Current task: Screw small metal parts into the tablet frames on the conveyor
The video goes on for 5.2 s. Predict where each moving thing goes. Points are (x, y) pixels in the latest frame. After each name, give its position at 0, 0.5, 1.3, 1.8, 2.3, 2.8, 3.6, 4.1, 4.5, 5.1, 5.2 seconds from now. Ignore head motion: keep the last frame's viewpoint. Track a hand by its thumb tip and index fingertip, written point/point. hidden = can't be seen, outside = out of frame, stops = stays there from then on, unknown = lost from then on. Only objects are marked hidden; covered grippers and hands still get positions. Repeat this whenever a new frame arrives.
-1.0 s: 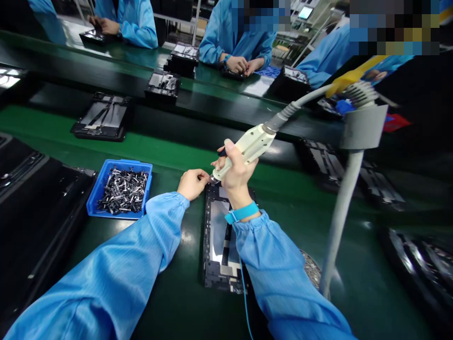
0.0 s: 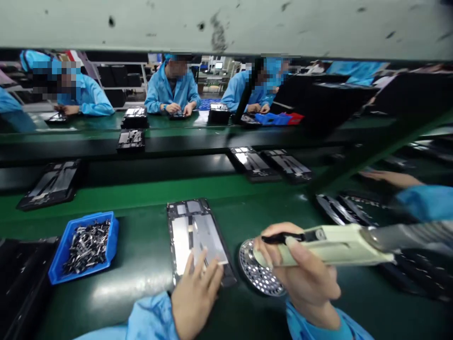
cream electric screwdriver: (329, 246) (329, 254) (305, 248) (353, 266) (351, 284) (368, 282) (253, 268) (237, 269) (262, 290) (288, 266) (314, 252)
open black tablet frame: (198, 241) (155, 168) (118, 176) stops
open black tablet frame: (251, 163) (251, 163) (251, 163) (251, 163) (236, 161) (210, 198) (200, 250) stops
small metal part: hidden hidden hidden hidden hidden hidden hidden (111, 225) (202, 252) (204, 258) (205, 260)
left hand: (212, 285)/(222, 265) (163, 189)/(162, 179) (170, 205)/(167, 198) (201, 184)/(198, 186) (232, 168)/(225, 167) (195, 195)/(185, 205) (111, 241)/(110, 241) (111, 223)/(109, 215) (202, 255)/(205, 260) (211, 261)/(202, 263) (212, 259)/(198, 260)
right hand: (290, 239)/(267, 234) (299, 239)/(288, 240) (276, 238)/(271, 240) (305, 248)/(290, 247) (311, 267)/(286, 257) (320, 260)/(301, 255) (224, 262)/(217, 261) (209, 267)/(208, 265) (231, 285)/(219, 270) (254, 260)/(244, 255) (277, 239)/(268, 238)

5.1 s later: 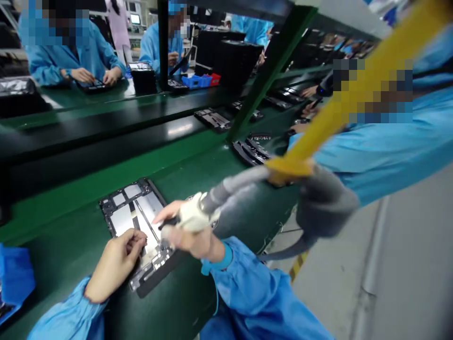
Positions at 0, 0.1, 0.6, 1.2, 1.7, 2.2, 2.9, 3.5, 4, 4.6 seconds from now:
cream electric screwdriver: (190, 217) (211, 195) (207, 191) (200, 195) (194, 197) (97, 175) (87, 179) (86, 180) (149, 196) (224, 187)
open black tablet frame: (142, 231) (142, 231) (142, 231) (142, 231) (142, 231) (142, 231) (142, 231) (142, 231) (135, 227) (88, 166)
small metal part: (144, 240) (144, 242) (111, 215) (100, 208) (109, 202) (112, 205) (113, 203) (110, 205) hidden hidden
left hand: (149, 240)/(145, 245) (148, 238)/(140, 245) (111, 212)/(102, 215) (101, 210)/(90, 210) (106, 202)/(106, 206) (107, 203)/(112, 205) (111, 205)/(113, 206) (108, 206)/(112, 207) (158, 252)/(160, 227) (103, 184)/(101, 171)
right hand: (154, 229)/(160, 224) (181, 198)/(183, 199) (185, 190)/(189, 194) (178, 198)/(185, 197) (174, 200)/(170, 201) (70, 179)/(86, 187) (59, 184)/(77, 191) (56, 187)/(76, 196) (109, 206)/(119, 201) (202, 184)/(203, 189)

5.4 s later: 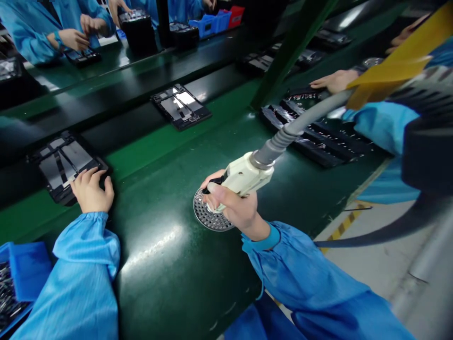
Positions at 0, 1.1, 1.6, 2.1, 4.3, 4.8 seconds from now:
cream electric screwdriver: (241, 179) (236, 177) (239, 175) (242, 174) (153, 322) (251, 229)
open black tablet frame: (67, 165) (27, 187) stops
open black tablet frame: (180, 106) hidden (163, 115) (154, 117) (158, 238) (158, 238)
right hand: (206, 185)/(211, 180) (201, 182)/(215, 190) (202, 180)/(212, 188) (207, 179)/(210, 180) (130, 327)/(138, 311) (214, 231)/(199, 227)

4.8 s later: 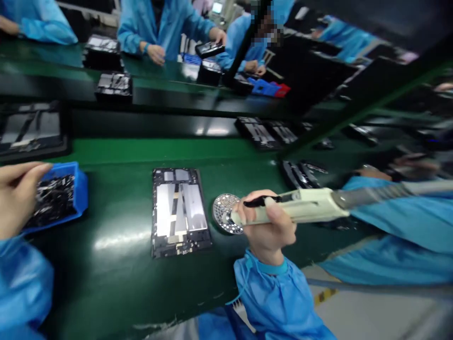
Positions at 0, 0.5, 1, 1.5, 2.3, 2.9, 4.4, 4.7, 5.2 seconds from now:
cream electric screwdriver: (294, 208) (277, 196) (275, 193) (297, 200) (287, 202) (228, 165) (261, 145) (303, 187) (277, 194)
open black tablet frame: (180, 212) (180, 212) (180, 212) (180, 212) (180, 212) (180, 212) (180, 212) (167, 176) (134, 131)
small metal part: hidden hidden (154, 179) (156, 169) (157, 171) (160, 172) hidden hidden hidden
right hand: (265, 204)/(247, 202) (255, 186)/(250, 187) (253, 183)/(250, 186) (265, 188)/(257, 190) (268, 194)/(254, 193) (203, 158)/(197, 164) (230, 131)/(215, 140) (279, 173)/(269, 176) (253, 185)/(248, 188)

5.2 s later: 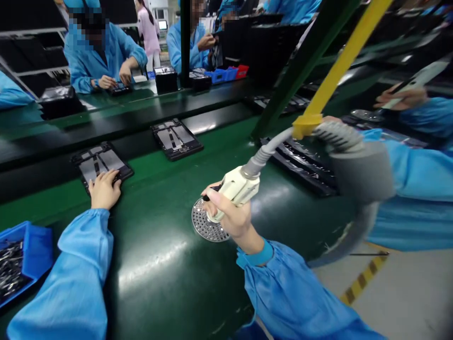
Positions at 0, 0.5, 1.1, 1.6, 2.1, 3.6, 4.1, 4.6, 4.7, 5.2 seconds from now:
cream electric screwdriver: (236, 191) (233, 190) (268, 200) (263, 191) (184, 254) (246, 212) (239, 212) (238, 212) (238, 212) (231, 207)
open black tablet frame: (101, 167) (95, 169) outside stops
open black tablet frame: (176, 138) (176, 138) (162, 144) (152, 147) (141, 247) (149, 247) stops
small metal part: hidden hidden hidden hidden hidden hidden hidden hidden (67, 244) (100, 212)
left hand: (119, 180)/(118, 171) (117, 183)/(119, 175) (152, 150)/(144, 157) (142, 150)/(135, 150) (122, 263)/(114, 242) unknown
right hand: (206, 190)/(210, 192) (204, 189)/(211, 199) (237, 197)/(226, 199) (232, 189)/(228, 190) (143, 266)/(154, 256) (214, 207)/(215, 209) (207, 208)/(211, 211) (210, 208)/(214, 207) (207, 209)/(214, 212) (198, 203)/(194, 207)

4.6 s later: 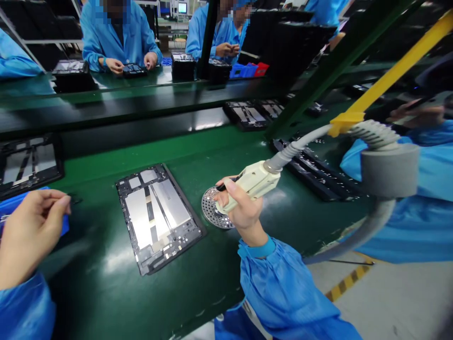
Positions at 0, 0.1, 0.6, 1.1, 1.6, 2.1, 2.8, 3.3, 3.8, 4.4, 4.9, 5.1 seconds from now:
cream electric screwdriver: (249, 186) (249, 186) (251, 170) (148, 140) (111, 140) (110, 145) (147, 118) (270, 74) (288, 161) (257, 170) (254, 169) (247, 171)
open black tablet frame: (159, 217) (159, 217) (159, 217) (159, 217) (159, 217) (159, 217) (159, 217) (142, 170) (113, 132) (135, 122) stops
small metal part: hidden (89, 200) (116, 179) (131, 175) (133, 177) (130, 178) hidden hidden hidden hidden hidden hidden
small metal part: hidden hidden hidden hidden hidden hidden hidden hidden (126, 172) (145, 199) (161, 209) (161, 209)
right hand: (224, 180)/(226, 182) (221, 180)/(225, 186) (221, 166)/(213, 174) (117, 141)/(130, 151) (85, 141)/(100, 153) (87, 146)/(100, 157) (118, 101)/(120, 119) (234, 45)/(196, 85) (259, 155)/(247, 160) (234, 166)/(230, 171) (228, 169)/(226, 174) (221, 171)/(223, 175)

